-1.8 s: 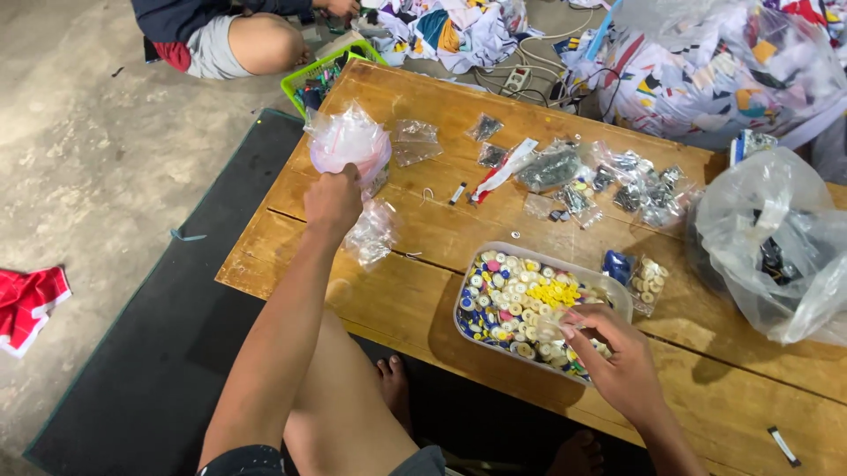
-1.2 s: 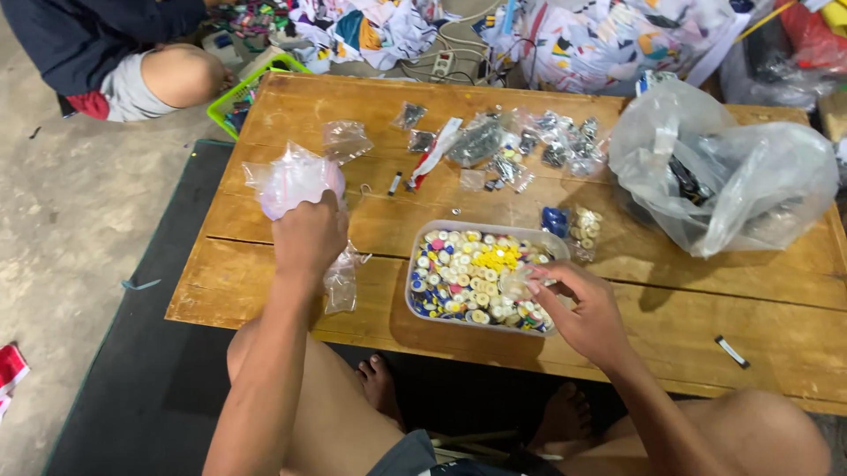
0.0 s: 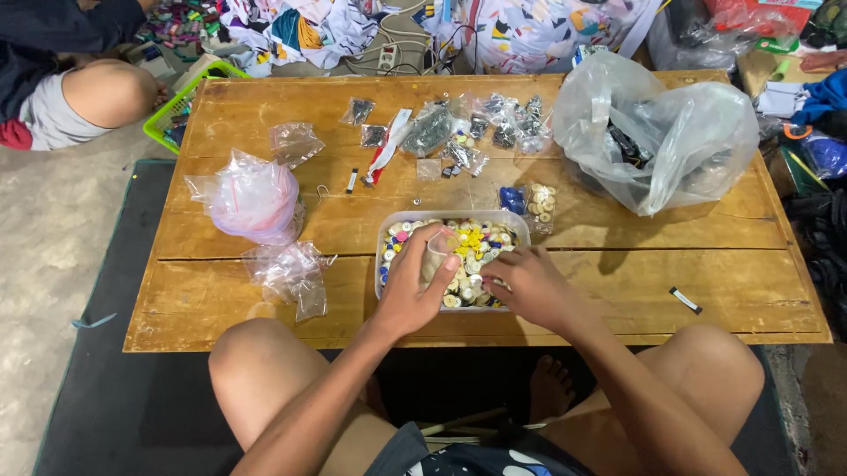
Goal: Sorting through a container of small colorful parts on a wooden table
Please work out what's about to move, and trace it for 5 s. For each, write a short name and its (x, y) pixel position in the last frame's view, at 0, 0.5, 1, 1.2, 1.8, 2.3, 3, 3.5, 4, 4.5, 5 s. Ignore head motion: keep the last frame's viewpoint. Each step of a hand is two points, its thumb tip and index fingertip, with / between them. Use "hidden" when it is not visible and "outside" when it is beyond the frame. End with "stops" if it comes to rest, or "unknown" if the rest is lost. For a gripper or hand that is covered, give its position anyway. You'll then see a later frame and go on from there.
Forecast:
small clear bag of white buttons: (438, 258) (454, 270) (466, 280) (467, 273) (441, 273) (452, 276) (458, 280) (447, 271) (454, 273) (458, 278) (426, 255)
left hand: (454, 256)/(450, 227) (468, 282)/(462, 249) (476, 295)/(472, 260) (469, 288)/(469, 265) (451, 271)/(459, 258) (466, 281)/(468, 260) (466, 293)/(466, 260) (462, 274)/(466, 255) (462, 283)/(458, 256) (463, 288)/(460, 261) (440, 258)/(442, 241)
right hand: (492, 288)/(488, 279) (502, 283)/(496, 277) (481, 278)/(477, 267) (490, 268)/(484, 260) (485, 277)/(476, 267) (487, 281)/(481, 273) (485, 274)/(481, 263) (489, 274)/(481, 268) (485, 270)/(473, 263) (479, 273)/(469, 263) (487, 276)/(476, 267)

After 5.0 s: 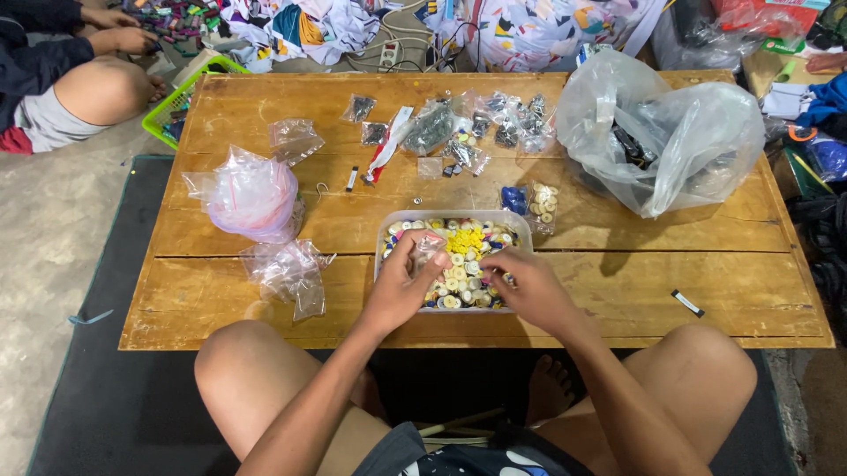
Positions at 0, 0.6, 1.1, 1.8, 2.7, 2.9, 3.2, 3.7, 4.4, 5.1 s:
small clear bag of white buttons: (425, 255) (432, 259) (441, 268) (454, 279) (439, 257) (443, 255) (436, 262) (454, 275) (461, 279) (462, 291)
left hand: (439, 258)/(441, 241) (450, 265)/(448, 243) (457, 271)/(459, 255) (464, 296)/(459, 264) (450, 275)/(443, 232) (457, 271)/(447, 263) (453, 263)/(452, 251) (463, 289)/(457, 267) (466, 305)/(471, 272) (471, 307)/(462, 295)
right hand: (487, 276)/(476, 267) (486, 279)/(472, 274) (488, 271)/(476, 265) (475, 270)/(467, 260) (478, 298)/(469, 287) (477, 300)/(470, 289) (479, 290)/(471, 285) (502, 252)/(494, 245) (482, 270)/(472, 268) (480, 284)/(468, 279)

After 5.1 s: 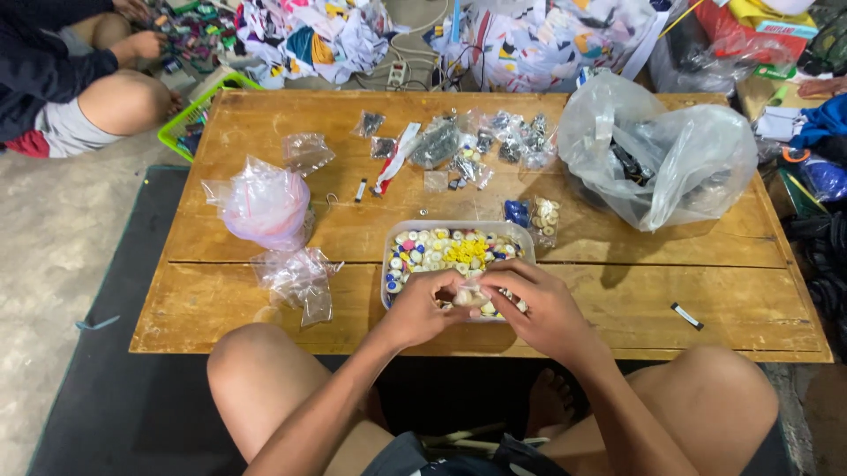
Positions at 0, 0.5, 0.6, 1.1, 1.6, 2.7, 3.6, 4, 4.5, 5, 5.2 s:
small clear bag of white buttons: (468, 294) (473, 293) (473, 290) (477, 274) (461, 275) (458, 275) (447, 268) (446, 269) (447, 276) (462, 285) (460, 284)
left hand: (477, 310)/(468, 298) (481, 312)/(467, 311) (476, 306)/(464, 313) (479, 289)/(471, 300) (479, 289)/(469, 244) (474, 286)/(463, 256) (466, 270)/(466, 255) (463, 266)/(467, 252) (467, 278)/(464, 258) (476, 299)/(474, 269) (477, 298)/(478, 271)
right hand: (487, 286)/(475, 281) (493, 287)/(478, 283) (493, 285)/(480, 280) (497, 271)/(484, 265) (480, 273)/(468, 270) (485, 284)/(481, 273) (488, 294)/(480, 283) (484, 299)/(482, 293) (491, 284)/(482, 273) (482, 284)/(471, 269) (474, 289)/(469, 277)

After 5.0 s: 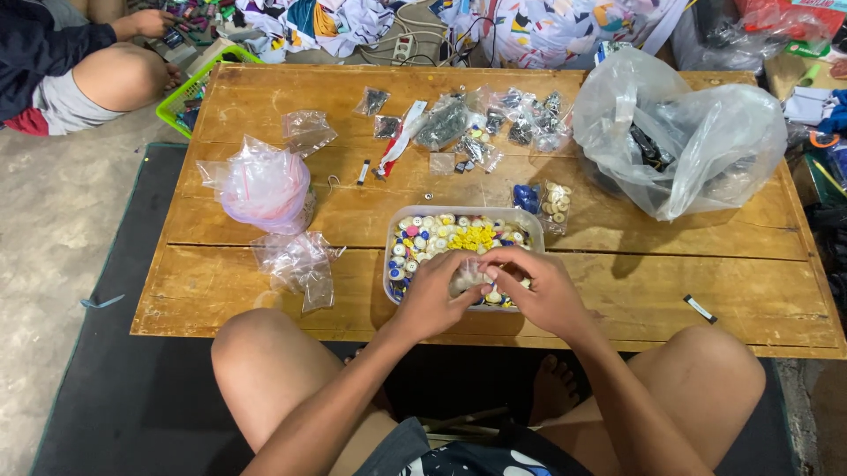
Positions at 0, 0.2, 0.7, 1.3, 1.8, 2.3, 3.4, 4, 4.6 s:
small clear bag of white buttons: (468, 276) (467, 276) (484, 276) (482, 272) (483, 275) (480, 275) (455, 261) (445, 252) (455, 256)
left hand: (483, 291)/(482, 260) (484, 290)/(486, 262) (493, 304)/(497, 277) (488, 289)/(486, 282) (480, 287)/(487, 286) (478, 290)/(486, 285) (477, 274)/(463, 235) (466, 256)/(454, 234) (468, 268)/(462, 239)
right hand: (490, 276)/(478, 261) (482, 282)/(477, 269) (504, 268)/(497, 261) (506, 264)/(496, 258) (504, 263)/(492, 258) (503, 265)/(490, 263) (509, 253)/(494, 233) (491, 243)/(483, 235) (495, 244)/(488, 236)

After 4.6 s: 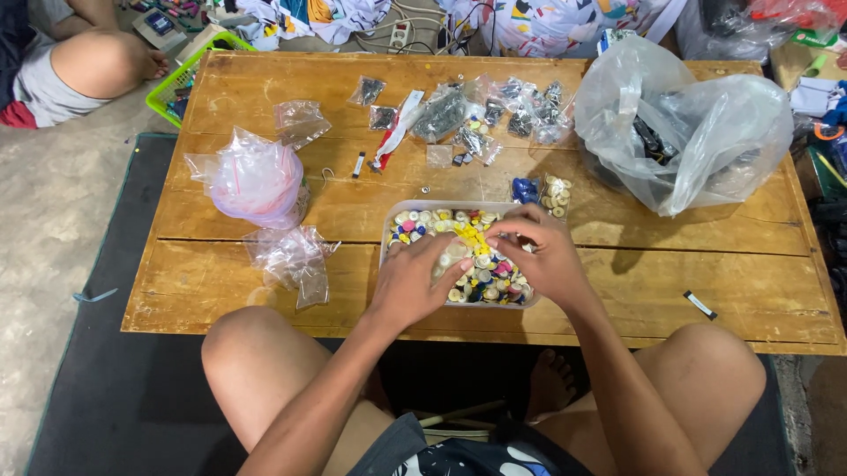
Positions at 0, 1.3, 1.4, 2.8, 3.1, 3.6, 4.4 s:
small clear bag of white buttons: (453, 255) (485, 282) (486, 279) (564, 197) (558, 206) (560, 197) (560, 197)
small clear zip bag: (311, 283) (311, 283) (311, 283) (311, 278) (324, 249) (346, 238) (475, 249)
left hand: (465, 266)/(459, 236) (491, 298)/(495, 273) (498, 307)/(495, 272) (321, 259)/(294, 238) (318, 264)/(312, 240) (338, 240)/(341, 199) (473, 269)/(484, 266)
right hand: (493, 241)/(487, 233) (507, 262)/(493, 256) (512, 259)/(495, 253) (578, 194)/(567, 172) (560, 216)/(555, 182) (532, 251)/(522, 221) (493, 258)/(486, 253)

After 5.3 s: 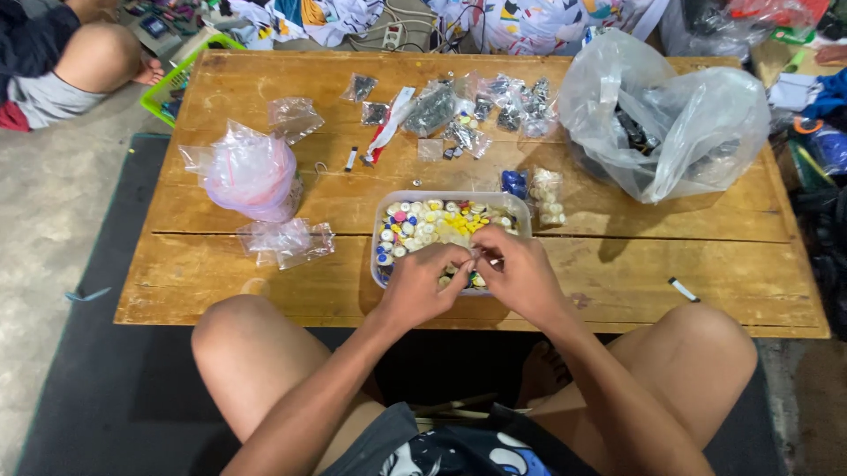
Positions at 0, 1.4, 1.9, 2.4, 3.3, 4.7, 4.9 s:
small clear zip bag: (470, 257) (472, 260) (471, 264) (428, 234) (432, 236) (460, 255) (460, 256)
left hand: (469, 265)/(470, 265) (479, 279)/(485, 232) (476, 282)/(482, 248) (450, 246)/(444, 206) (447, 253)/(444, 210) (466, 274)/(461, 237) (470, 276)/(463, 239)
right hand: (483, 258)/(476, 246) (479, 255)/(477, 250) (471, 266)/(472, 262) (489, 233)/(484, 227) (470, 229)/(461, 219) (484, 255)/(467, 241) (479, 258)/(470, 242)

